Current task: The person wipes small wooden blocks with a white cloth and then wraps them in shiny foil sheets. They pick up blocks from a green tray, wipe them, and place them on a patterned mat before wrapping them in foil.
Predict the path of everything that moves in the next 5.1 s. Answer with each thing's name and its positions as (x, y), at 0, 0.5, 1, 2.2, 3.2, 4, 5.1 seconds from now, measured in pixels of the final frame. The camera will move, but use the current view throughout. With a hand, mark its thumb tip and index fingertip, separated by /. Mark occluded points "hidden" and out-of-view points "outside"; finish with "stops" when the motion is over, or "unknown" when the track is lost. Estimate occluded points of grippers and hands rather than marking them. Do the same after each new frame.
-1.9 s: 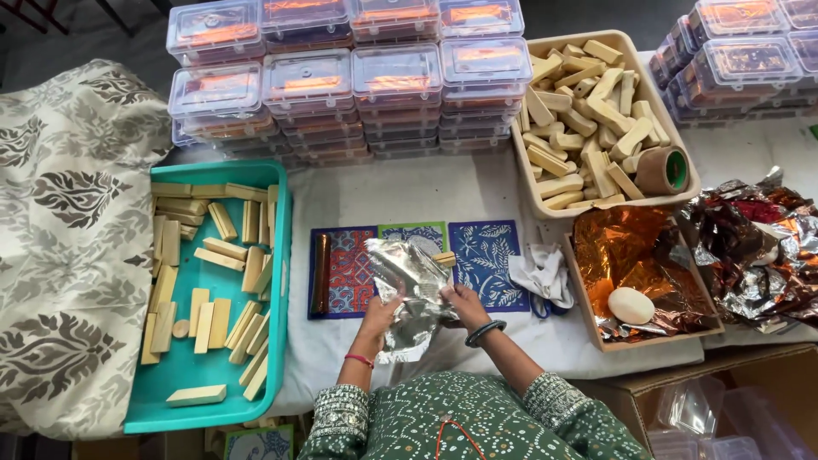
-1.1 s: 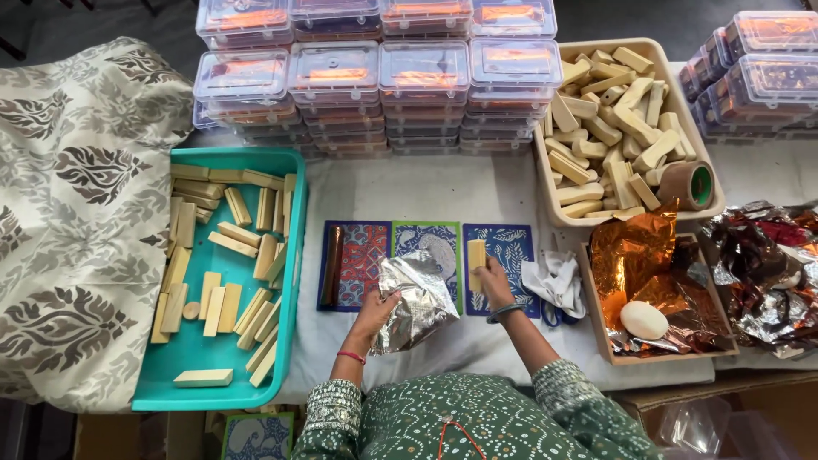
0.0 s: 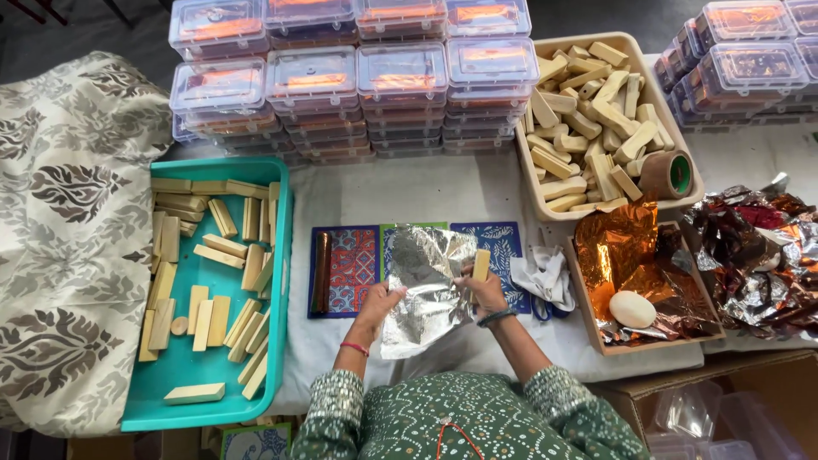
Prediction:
silver and copper foil sheet: (423, 289) (415, 273) (417, 277) (417, 279) (418, 281) stops
small wooden block: (481, 267) (452, 257) (478, 256) (415, 250) (421, 254) (423, 252) hidden
left hand: (408, 289)/(411, 292) (397, 280)/(395, 262) (449, 320)/(434, 273) (451, 323)/(439, 274) (452, 321)/(440, 277) (451, 320)/(440, 276) (409, 259)/(413, 235)
right hand: (457, 279)/(463, 270) (442, 271)/(449, 258) (459, 266)/(479, 253) (415, 258)/(410, 244) (426, 261)/(420, 249) (453, 240)/(450, 236) (444, 266)/(442, 260)

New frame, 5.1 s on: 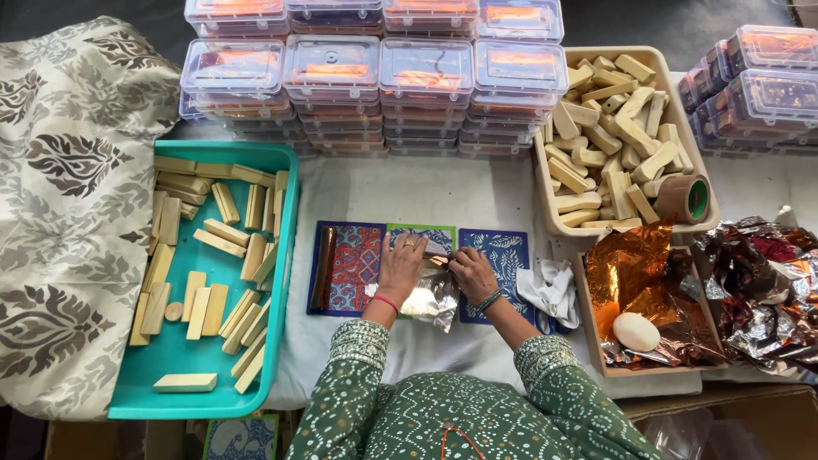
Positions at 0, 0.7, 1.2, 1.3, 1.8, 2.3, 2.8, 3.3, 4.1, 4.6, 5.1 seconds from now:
silver and copper foil sheet: (424, 289) (416, 282) (416, 287) (416, 287) (420, 286) (421, 286) (421, 286) (419, 283) (422, 267) (414, 266) (413, 272)
left hand: (417, 260)/(423, 236) (425, 269)/(424, 252) (424, 277)/(419, 262) (430, 275)/(423, 252) (409, 264)/(416, 257) (409, 259)/(415, 253) (404, 259)/(413, 250) (400, 261)/(399, 246) (409, 253)/(413, 246) (412, 284)/(419, 269) (418, 300)/(421, 271)
right hand: (452, 270)/(450, 264) (452, 275)/(448, 270) (458, 280)/(452, 275) (457, 281)/(452, 277) (456, 291)/(456, 283) (450, 276)/(452, 263) (441, 269)/(440, 250) (435, 264)/(433, 243) (434, 265)/(439, 249) (431, 262)/(435, 253) (434, 269)/(431, 258)

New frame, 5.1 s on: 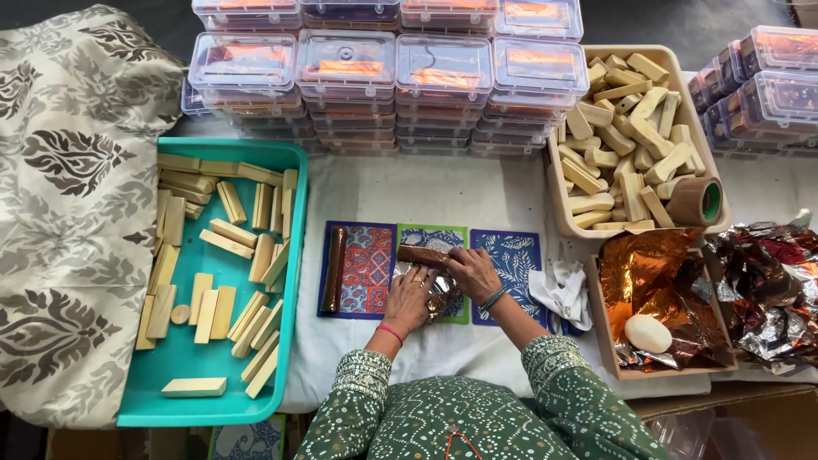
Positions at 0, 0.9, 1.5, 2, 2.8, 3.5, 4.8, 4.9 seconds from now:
left hand: (431, 300)/(434, 271) (464, 354)/(468, 322) (463, 354)/(468, 322) (462, 356)/(468, 321) (473, 330)/(466, 290) (471, 340)/(468, 303) (466, 349)/(465, 307) (467, 349)/(465, 308)
right hand: (448, 269)/(445, 259) (452, 279)/(442, 260) (454, 275)/(446, 259) (454, 289)/(444, 271) (450, 262)/(445, 242) (452, 265)/(444, 253) (459, 280)/(446, 266) (457, 278)/(453, 261)

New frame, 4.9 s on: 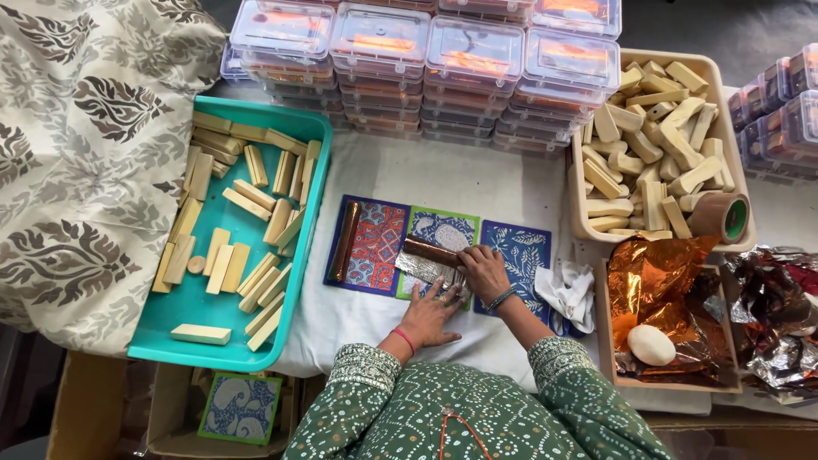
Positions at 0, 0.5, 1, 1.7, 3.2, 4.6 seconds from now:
silver and copper foil sheet: (431, 258) (432, 260) (430, 260) (430, 264) (425, 258) (360, 238)
left hand: (461, 338)/(465, 299) (460, 339)/(464, 299) (460, 339)/(464, 300) (458, 345)/(463, 302) (418, 282)/(406, 281) (352, 278)/(335, 267)
right hand: (460, 268)/(458, 251) (459, 269)/(457, 257) (459, 275)/(457, 260) (457, 280)/(449, 264) (481, 261)/(485, 259) (367, 240)/(370, 236)

